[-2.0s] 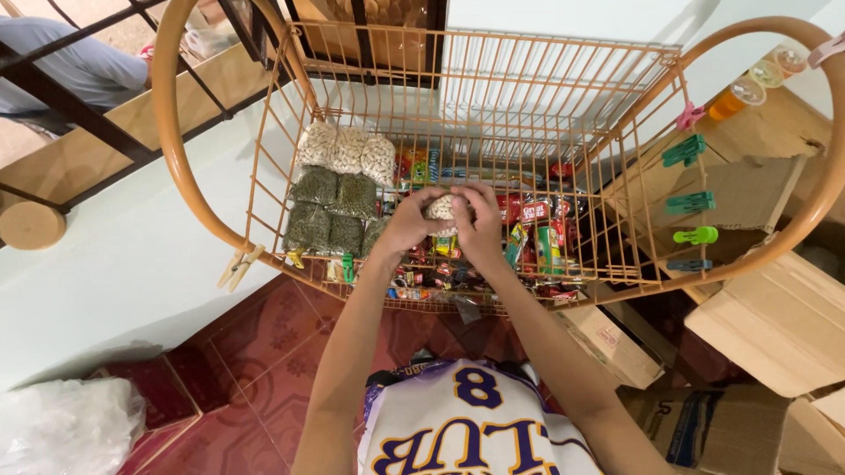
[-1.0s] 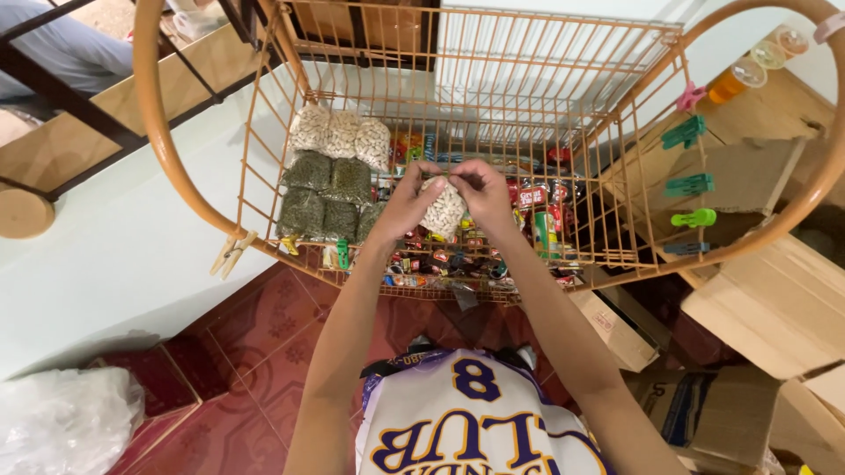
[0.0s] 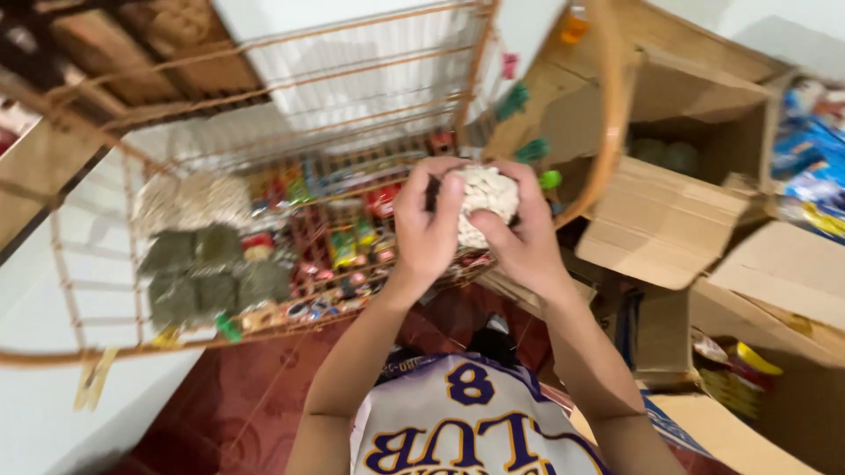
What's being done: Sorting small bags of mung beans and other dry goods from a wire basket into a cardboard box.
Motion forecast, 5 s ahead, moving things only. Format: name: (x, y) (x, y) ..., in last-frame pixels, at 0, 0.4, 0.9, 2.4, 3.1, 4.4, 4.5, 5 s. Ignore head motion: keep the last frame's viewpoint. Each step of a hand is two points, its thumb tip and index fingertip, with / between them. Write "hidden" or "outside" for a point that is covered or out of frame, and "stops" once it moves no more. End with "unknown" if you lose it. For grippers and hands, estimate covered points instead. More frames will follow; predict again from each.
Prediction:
small bag of white beans: (483, 205) (677, 182) (728, 118) (639, 163) (639, 163) hidden hidden hidden
left hand: (457, 177)/(459, 168) (654, 188)/(637, 160) (703, 105)/(688, 94) (587, 193)/(592, 188) (651, 108)/(658, 96) (385, 215)/(392, 185) (347, 213)/(350, 191) (230, 227)/(198, 215)
right hand: (470, 215)/(486, 171) (651, 219)/(684, 161) (696, 142)/(717, 113) (614, 170)/(615, 171) (666, 119)/(667, 99) (402, 223)/(399, 214) (381, 231)/(381, 224) (291, 263)/(287, 222)

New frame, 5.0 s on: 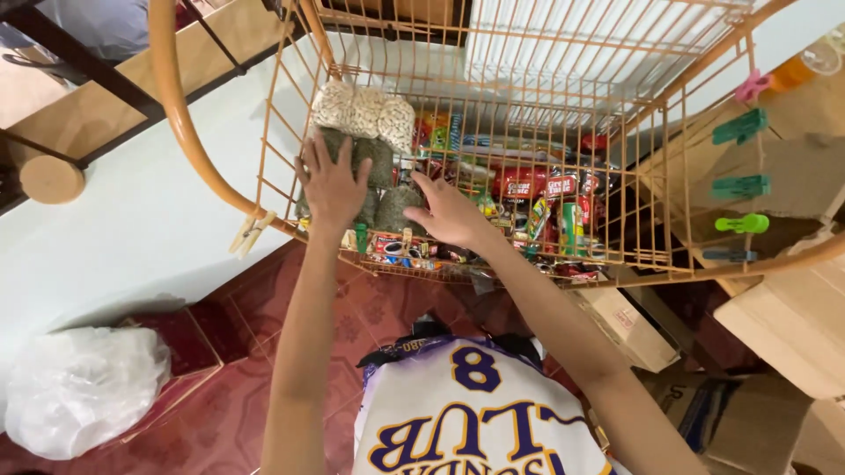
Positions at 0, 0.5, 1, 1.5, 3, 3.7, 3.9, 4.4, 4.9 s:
small bag of green mung beans: (399, 208) (410, 206) (469, 217) (532, 213) outside outside outside (783, 301) (767, 310)
left hand: (368, 159)/(346, 137) (398, 175)/(376, 149) (478, 195)/(476, 182) (533, 250)/(538, 201) outside outside outside (752, 277)/(757, 270) (731, 275)/(739, 270)
right hand: (404, 214)/(414, 177) (410, 212)/(423, 198) (482, 190)/(486, 179) (554, 176)/(553, 175) outside outside outside (804, 297)/(794, 295) (787, 283)/(781, 281)

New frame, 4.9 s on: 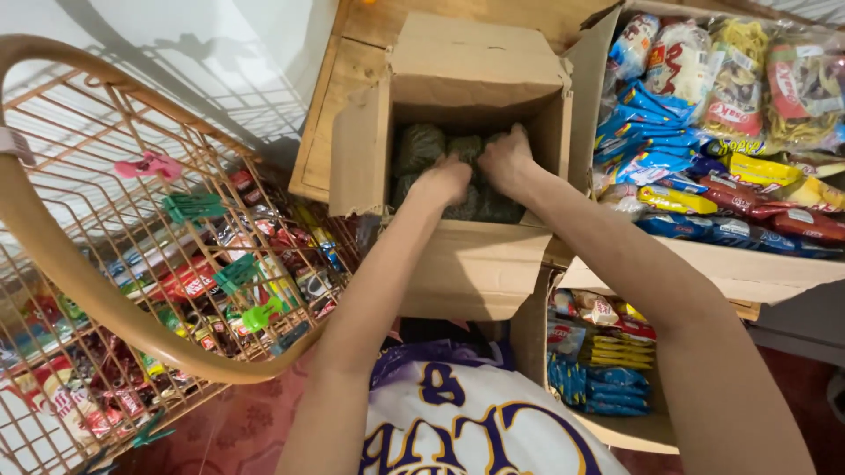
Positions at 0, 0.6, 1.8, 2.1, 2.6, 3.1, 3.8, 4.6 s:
small bag of green mung beans: outside outside outside outside outside outside (19, 399) (78, 398)
left hand: (453, 196)/(461, 181) (463, 203)/(459, 190) (492, 108)/(496, 82) (439, 284)/(432, 227) (192, 400)/(169, 384) outside (14, 401)/outside (108, 373)/(96, 342)
right hand: (495, 171)/(494, 169) (496, 204)/(493, 196) (486, 120)/(484, 104) (454, 229)/(465, 227) (212, 372)/(197, 377) (89, 410)/(77, 400) (48, 371)/(68, 375) (82, 353)/(92, 327)

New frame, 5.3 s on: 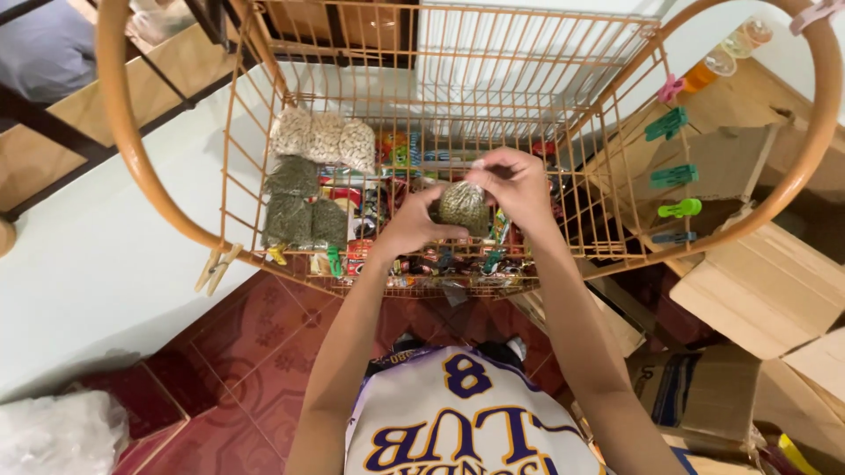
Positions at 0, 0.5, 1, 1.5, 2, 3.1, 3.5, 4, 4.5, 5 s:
small bag of green mung beans: (463, 207) (592, 257) outside outside outside (768, 160) (793, 165) (793, 165) hidden hidden
left hand: (466, 235)/(466, 190) (541, 294)/(560, 225) (723, 354)/(747, 306) (828, 275)/(807, 234) (796, 167)/(757, 131) (636, 204)/(647, 185) (643, 204)/(647, 197) outside (689, 215)/(742, 170) (457, 181)/(459, 158)
right hand: (470, 171)/(471, 171) (560, 245)/(565, 243) (766, 314)/(736, 315) (826, 271)/(818, 261) (794, 170)/(796, 155) (682, 184)/(680, 180) (684, 196)/(675, 189) outside (723, 181)/(737, 170) (468, 193)/(468, 176)

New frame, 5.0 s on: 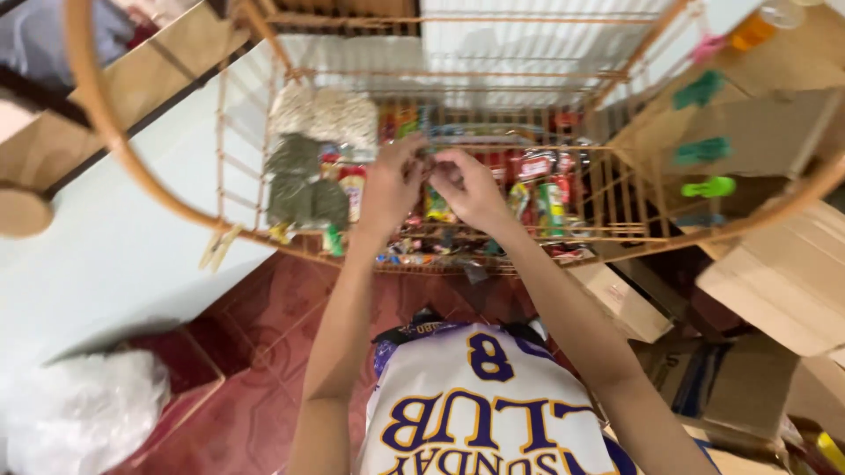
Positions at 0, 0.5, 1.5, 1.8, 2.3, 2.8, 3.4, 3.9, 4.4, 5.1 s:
small bag of green mung beans: (329, 202) (335, 200) (424, 155) (443, 164) (460, 181) (448, 174) (461, 182) (462, 179) (527, 186) (794, 281)
left hand: (421, 163)/(422, 139) (337, 154)/(337, 137) (442, 168)/(430, 144) (466, 181)/(457, 149) (474, 206)/(478, 177) (461, 185)/(461, 161) (475, 212)/(476, 180) (471, 207)/(467, 167) (520, 217)/(531, 171) (768, 293)/(760, 261)
right hand: (435, 176)/(436, 158) (351, 196)/(354, 176) (447, 155)/(456, 139) (472, 150)/(480, 137) (485, 131)/(487, 137) (490, 138)/(475, 140) (483, 141)/(492, 125) (479, 152)/(480, 151) (540, 164)/(538, 148) (781, 308)/(769, 278)

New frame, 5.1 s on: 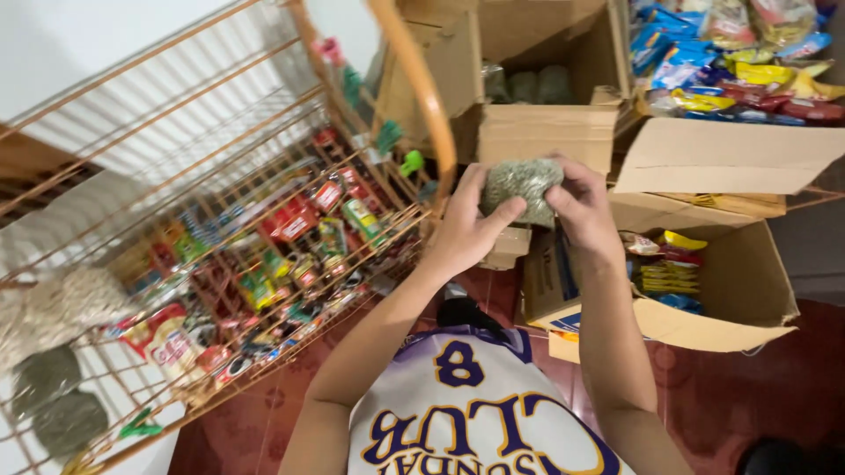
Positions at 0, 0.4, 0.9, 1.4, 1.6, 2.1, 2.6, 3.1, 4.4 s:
small bag of green mung beans: (523, 189) (573, 97) (530, 47) (506, 75) (501, 77) (498, 76) (524, 66) (524, 66) hidden
left hand: (525, 201)/(512, 170) (571, 96)/(546, 75) (497, 41)/(495, 29) (473, 93)/(485, 75) (467, 99)/(482, 75) (467, 111)/(470, 79) (507, 48)/(509, 36) (537, 141)/(534, 67) (143, 314)/(64, 305)
right hand: (549, 201)/(534, 175) (582, 103)/(584, 71) (531, 35)/(534, 20) (502, 74)/(510, 63) (499, 79)/(510, 68) (502, 80)/(501, 74) (520, 33)/(515, 27) (572, 75)/(555, 86) (161, 338)/(166, 326)

